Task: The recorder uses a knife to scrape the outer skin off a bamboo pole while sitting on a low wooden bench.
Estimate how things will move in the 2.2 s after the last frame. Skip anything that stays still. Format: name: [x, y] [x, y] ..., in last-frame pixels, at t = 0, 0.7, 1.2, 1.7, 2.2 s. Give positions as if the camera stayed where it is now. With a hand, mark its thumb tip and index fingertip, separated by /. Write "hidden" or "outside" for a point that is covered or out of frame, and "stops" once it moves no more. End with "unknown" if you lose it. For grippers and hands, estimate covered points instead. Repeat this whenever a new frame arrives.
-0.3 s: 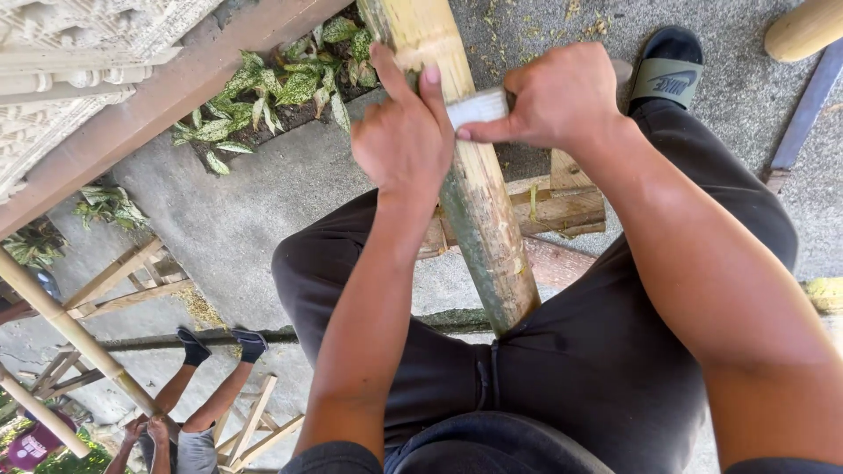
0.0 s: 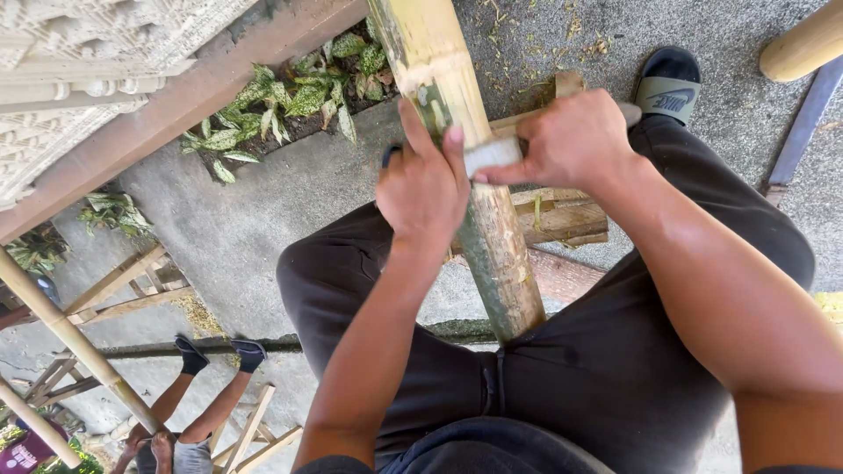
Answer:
knife with a wide steel blade: [497, 154] [508, 180] [507, 182] [507, 164] [507, 159]
left hand: [448, 126]/[393, 101] [469, 159]/[419, 127] [469, 159]/[422, 139] [466, 137]/[444, 148] [466, 128]/[436, 131]
right hand: [482, 187]/[545, 156] [495, 211]/[564, 185] [495, 209]/[561, 182] [492, 191]/[555, 159] [494, 190]/[560, 162]

